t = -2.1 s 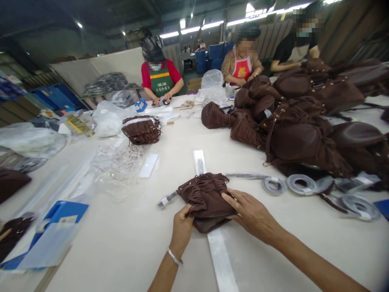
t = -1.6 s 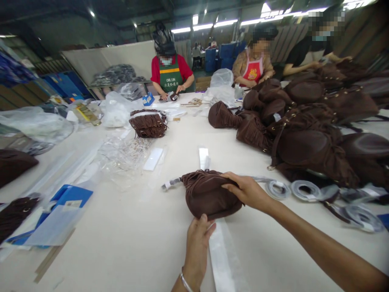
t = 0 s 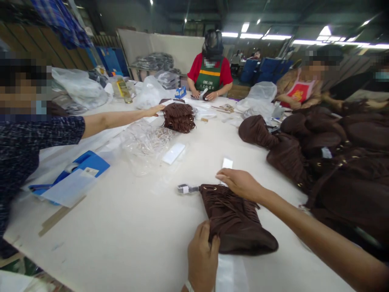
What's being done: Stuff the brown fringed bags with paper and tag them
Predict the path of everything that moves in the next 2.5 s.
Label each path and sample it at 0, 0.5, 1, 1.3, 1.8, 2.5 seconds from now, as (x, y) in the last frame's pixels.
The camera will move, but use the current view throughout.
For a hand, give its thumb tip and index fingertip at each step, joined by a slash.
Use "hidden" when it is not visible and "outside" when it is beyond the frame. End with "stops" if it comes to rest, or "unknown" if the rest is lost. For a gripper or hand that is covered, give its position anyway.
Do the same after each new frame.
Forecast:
brown fringed bag: (234, 219) (231, 218) (231, 220) (236, 219) (241, 222) (259, 225)
left hand: (214, 236)/(215, 221) (209, 236)/(219, 221) (206, 229)/(213, 219) (211, 230)/(212, 219) (222, 234)/(214, 215) (271, 250)/(276, 249)
right hand: (221, 179)/(219, 180) (197, 176)/(203, 179) (214, 179)/(215, 178) (267, 254)/(272, 226) (272, 254)/(268, 236) (275, 255)/(275, 244)

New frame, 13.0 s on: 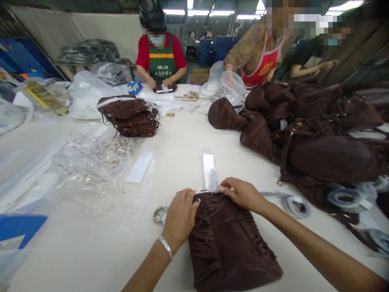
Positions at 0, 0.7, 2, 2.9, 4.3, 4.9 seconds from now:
brown fringed bag: (230, 242) (232, 238) (232, 232) (232, 244) (233, 249) (229, 245)
left hand: (199, 203)/(199, 193) (210, 215)/(212, 220) (208, 208)/(198, 212) (205, 199)/(201, 200) (204, 242)/(192, 252) (225, 239)/(224, 238)
right hand: (220, 189)/(222, 188) (239, 213)/(231, 213) (239, 208)/(237, 203) (232, 203)/(231, 200) (236, 201)/(235, 202) (235, 201)/(235, 202)

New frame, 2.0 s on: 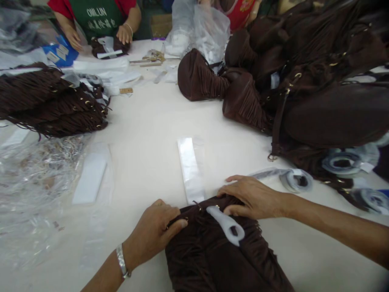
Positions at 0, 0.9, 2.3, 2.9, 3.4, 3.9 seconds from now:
brown fringed bag: (219, 251) (221, 261) (221, 276) (218, 259) (221, 262) (222, 264)
left hand: (186, 221)/(174, 230) (182, 206)/(179, 205) outside (210, 263)/(209, 262) (219, 268)/(216, 245) (207, 257)/(207, 260)
right hand: (226, 213)/(223, 202) (218, 202)/(216, 194) (221, 202)/(221, 198) (221, 201)/(222, 197) stops

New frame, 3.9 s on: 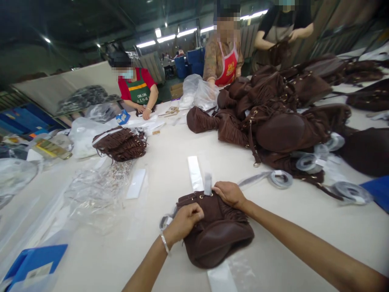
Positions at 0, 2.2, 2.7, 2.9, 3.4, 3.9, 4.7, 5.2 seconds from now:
brown fringed bag: (214, 227) (210, 245) (209, 240) (210, 242) (209, 239) (210, 234) (209, 242) (211, 236)
right hand: (213, 189)/(217, 192) (235, 244)/(228, 235) (236, 238)/(236, 242) (233, 246)/(217, 230) (230, 258)/(217, 254) (236, 268)/(220, 263) (232, 261)/(211, 259) (171, 205)/(182, 204)

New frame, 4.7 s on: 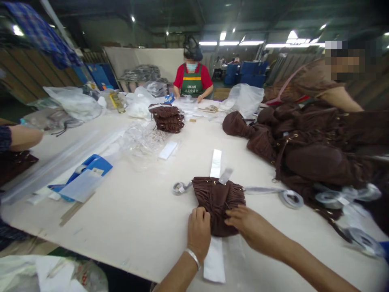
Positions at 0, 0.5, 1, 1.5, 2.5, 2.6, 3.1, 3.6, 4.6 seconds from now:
brown fringed bag: (219, 204) (220, 204) (219, 199) (219, 197) (227, 197) (228, 198) (231, 199) (226, 198) (225, 197)
left hand: (207, 218)/(210, 218) (206, 214)/(200, 207) (204, 206)/(198, 205) (202, 205)/(198, 204) (234, 215)/(244, 211) (238, 216)/(245, 210) (242, 226)/(253, 214) (241, 223)/(258, 220) (240, 225)/(245, 216)
right hand: (234, 219)/(219, 212) (195, 172)/(201, 177) (197, 169)/(202, 170) (215, 208)/(215, 195) (255, 222)/(251, 216) (253, 220)/(249, 219) (262, 207)/(255, 202) (235, 176)/(234, 177) (246, 197)/(240, 191)

